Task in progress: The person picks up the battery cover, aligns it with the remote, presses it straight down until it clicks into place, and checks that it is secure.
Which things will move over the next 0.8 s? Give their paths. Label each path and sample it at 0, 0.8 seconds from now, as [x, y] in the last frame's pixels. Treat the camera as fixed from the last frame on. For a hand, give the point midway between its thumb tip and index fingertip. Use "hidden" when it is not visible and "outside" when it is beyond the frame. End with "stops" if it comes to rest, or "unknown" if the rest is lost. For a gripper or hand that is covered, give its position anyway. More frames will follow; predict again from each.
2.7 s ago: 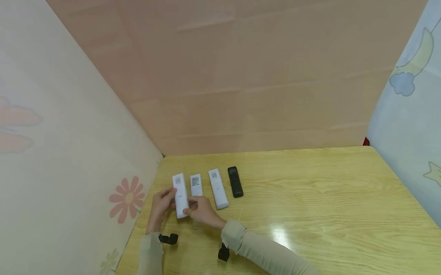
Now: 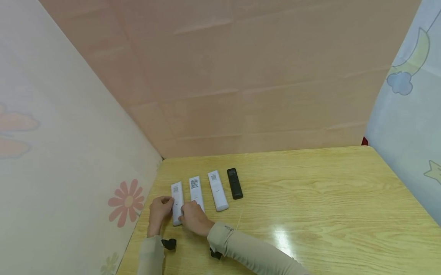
right hand: [182, 222] [187, 214]

